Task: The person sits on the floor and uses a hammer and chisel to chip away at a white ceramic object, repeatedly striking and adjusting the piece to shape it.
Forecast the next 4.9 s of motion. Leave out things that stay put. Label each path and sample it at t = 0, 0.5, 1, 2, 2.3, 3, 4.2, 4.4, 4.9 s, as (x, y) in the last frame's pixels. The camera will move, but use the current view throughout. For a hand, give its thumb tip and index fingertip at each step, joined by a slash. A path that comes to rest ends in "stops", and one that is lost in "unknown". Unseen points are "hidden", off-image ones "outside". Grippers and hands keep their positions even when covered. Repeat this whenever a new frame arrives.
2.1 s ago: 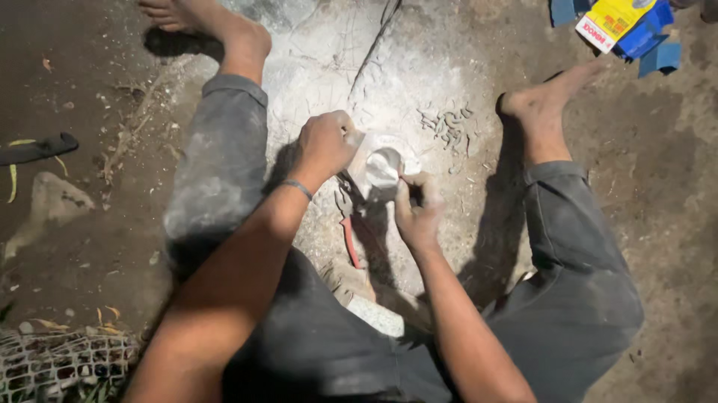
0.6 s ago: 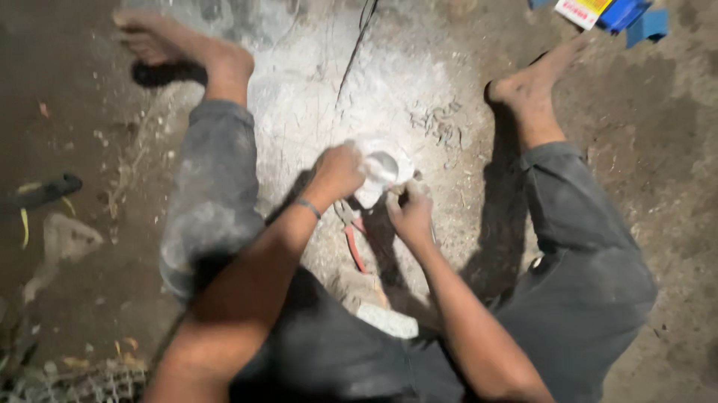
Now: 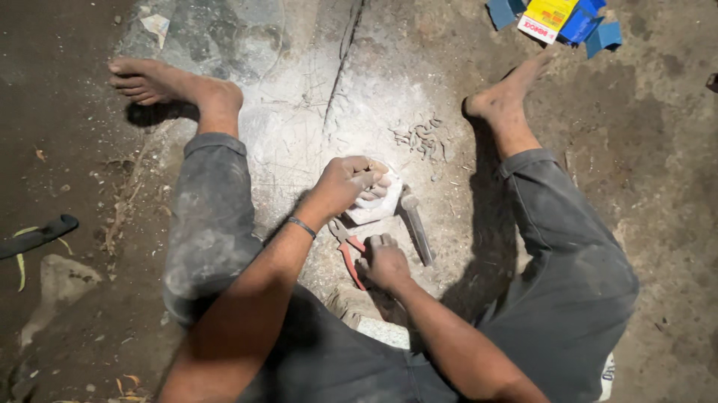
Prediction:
red-handled pliers: (349, 249) (383, 248) (405, 208) (402, 210) (393, 222) (359, 238) stops
left hand: (378, 174)/(386, 172) (365, 150)/(372, 152) (374, 157)/(378, 162) (377, 160)/(376, 168) (372, 160)/(373, 168) (384, 176)/(383, 148) (318, 157)/(314, 149) (314, 162)/(308, 156) (321, 163)/(315, 151)
right hand: (363, 260)/(375, 243) (385, 272)/(386, 258) (402, 231)/(404, 213) (398, 228)/(401, 219) (384, 239)/(393, 253) (396, 213)/(403, 203) (641, 229)/(630, 226) (529, 257)/(520, 263) (591, 242)/(592, 249)

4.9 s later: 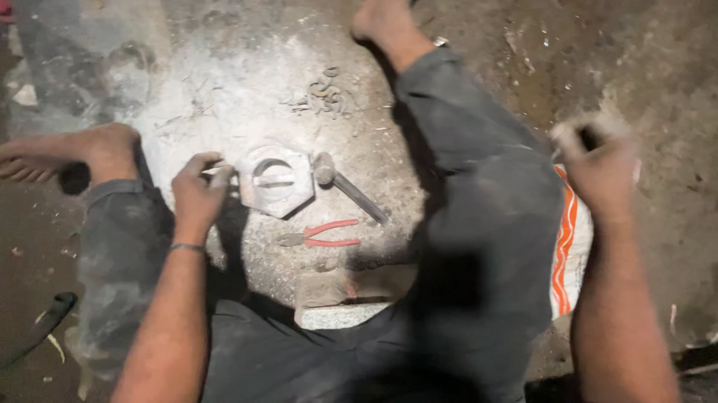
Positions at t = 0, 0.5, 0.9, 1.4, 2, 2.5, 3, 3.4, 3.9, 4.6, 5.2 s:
metal-handled hammer: (348, 188) (348, 188) (348, 188) (348, 188) (341, 157) (312, 137) (323, 139) (322, 136) (334, 152) (380, 123) (353, 138)
left hand: (229, 168)/(219, 157) (236, 163)/(227, 151) (266, 141)/(253, 124) (279, 139)/(279, 136) (295, 136)/(305, 126) (289, 143)/(291, 141) (288, 144)/(290, 147) (289, 146)/(293, 144) (291, 145)/(290, 143) (269, 138)/(265, 122) (305, 147)/(297, 140)
right hand: (557, 134)/(561, 141) (347, 78)/(339, 63) (290, 100)/(305, 108) (340, 147)/(343, 144) (361, 164)/(365, 158) (318, 153)/(329, 140) (327, 157)/(335, 159) (317, 149)/(321, 134) (330, 166)/(344, 172) (354, 158)/(355, 161) (341, 159)/(345, 170)

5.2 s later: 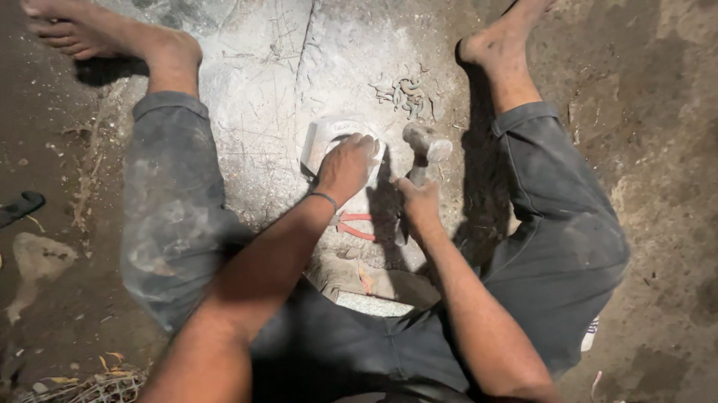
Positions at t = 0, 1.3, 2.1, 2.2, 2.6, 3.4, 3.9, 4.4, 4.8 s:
metal-handled hammer: (418, 168) (400, 181) (374, 214) stops
small dark metal piece: (376, 143) (368, 156) (386, 158) hidden hidden hidden (379, 164) hidden hidden
left hand: (373, 160)/(368, 151) (360, 152)/(360, 153) (379, 158)/(376, 157) (394, 166)/(394, 158) (347, 155)/(346, 150) (370, 167)/(377, 165) (372, 166)/(371, 163) (359, 170)/(359, 167) (355, 147)/(355, 146)
right hand: (397, 182)/(398, 194) (386, 190)/(392, 202) (396, 167)/(399, 165) (398, 162)/(397, 154) (365, 181)/(367, 177) (402, 194)/(416, 195) (380, 200)/(389, 207) (380, 135)/(390, 143) (443, 69)/(442, 80)

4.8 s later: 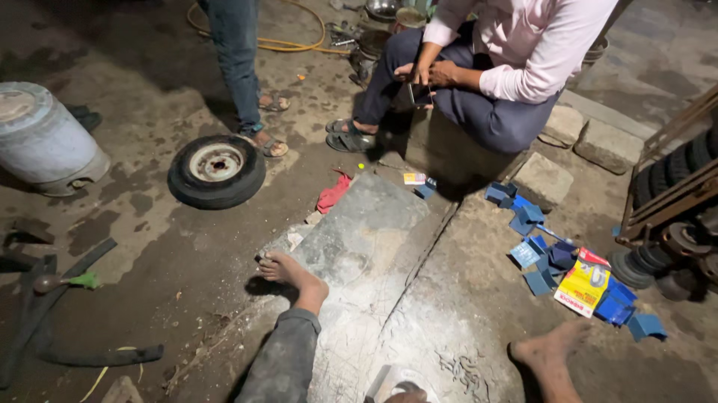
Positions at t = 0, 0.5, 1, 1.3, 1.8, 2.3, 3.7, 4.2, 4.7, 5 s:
metal-handled hammer: outside outside (453, 402) (467, 389) (453, 359) (442, 374) outside stops
left hand: (417, 400)/(417, 399) (427, 398)/(427, 399) (415, 358)/(415, 358) (422, 377)/(417, 378) (412, 383)/(417, 382) (417, 384)/(416, 385) outside/(462, 396) (221, 262)/(203, 247) (218, 274)/(216, 274) (402, 373)/(404, 362)
right hand: (497, 352)/(497, 362) (462, 350)/(461, 358) (447, 402)/outside (455, 395)/outside (446, 381)/(449, 375) outside (476, 392)/(477, 388) outside (422, 394)/(429, 393) (433, 394)/(440, 401)

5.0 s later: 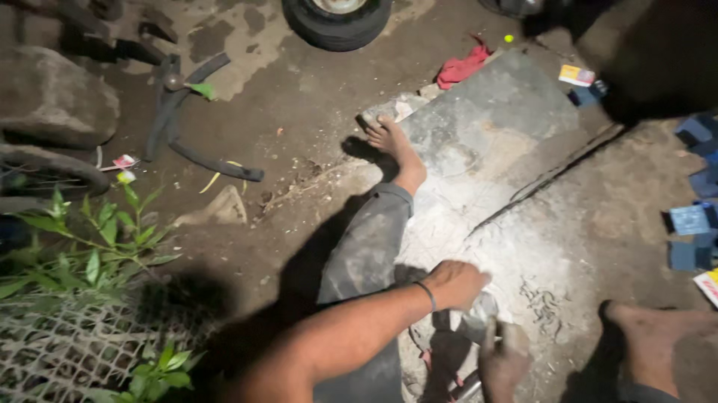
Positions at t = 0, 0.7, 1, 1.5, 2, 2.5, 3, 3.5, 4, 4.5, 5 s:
red-handled pliers: (426, 358) (426, 358) (426, 358) (426, 358) (426, 358) (422, 366) (510, 350) stops
small dark metal piece: hidden hidden hidden (544, 332) (509, 295) (516, 285) (519, 284) (519, 291) (518, 289) (515, 286) (512, 288)
left hand: (468, 294)/(474, 286) (446, 273)/(447, 268) (443, 273)/(449, 266) (523, 317)/(540, 306) (520, 288)/(517, 289) (523, 293)/(523, 287) (521, 288)/(524, 282) (517, 294)/(522, 288) (518, 289)/(523, 283) (516, 289)/(519, 284) (514, 294)/(519, 288)
right hand: (491, 324)/(495, 332) (471, 331)/(479, 334) (483, 324)/(489, 330) (559, 335)/(539, 321) (444, 361)/(460, 359) (412, 375)/(424, 378) (489, 359)/(490, 365) (493, 356)/(495, 354) (491, 355)/(490, 353) (495, 355)/(504, 348) (498, 361)/(513, 351)

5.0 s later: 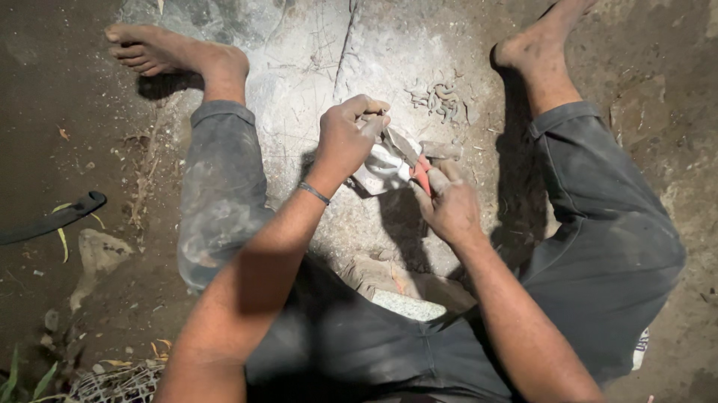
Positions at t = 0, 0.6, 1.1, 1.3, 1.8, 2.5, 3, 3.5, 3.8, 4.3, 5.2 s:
red-handled pliers: (416, 168) (402, 187) (372, 235) (362, 250) (405, 247) stops
left hand: (386, 121)/(387, 111) (385, 120)/(387, 108) (292, 69)/(298, 56) (304, 70)/(308, 61) (406, 157)/(417, 119) (357, 139)/(353, 126) (365, 146)/(362, 132) (371, 132)/(368, 117) (376, 136)/(372, 124) (428, 146)/(428, 128) (391, 160)/(392, 158)
right hand: (415, 189)/(421, 170) (392, 203)/(397, 216) (363, 255)/(374, 271) (361, 268)/(378, 276) (412, 153)/(413, 149) (533, 259)/(532, 261) (684, 153)/(683, 149) (416, 112)/(421, 103) (411, 105)/(410, 99) (449, 141)/(447, 134) (432, 193)/(444, 197)

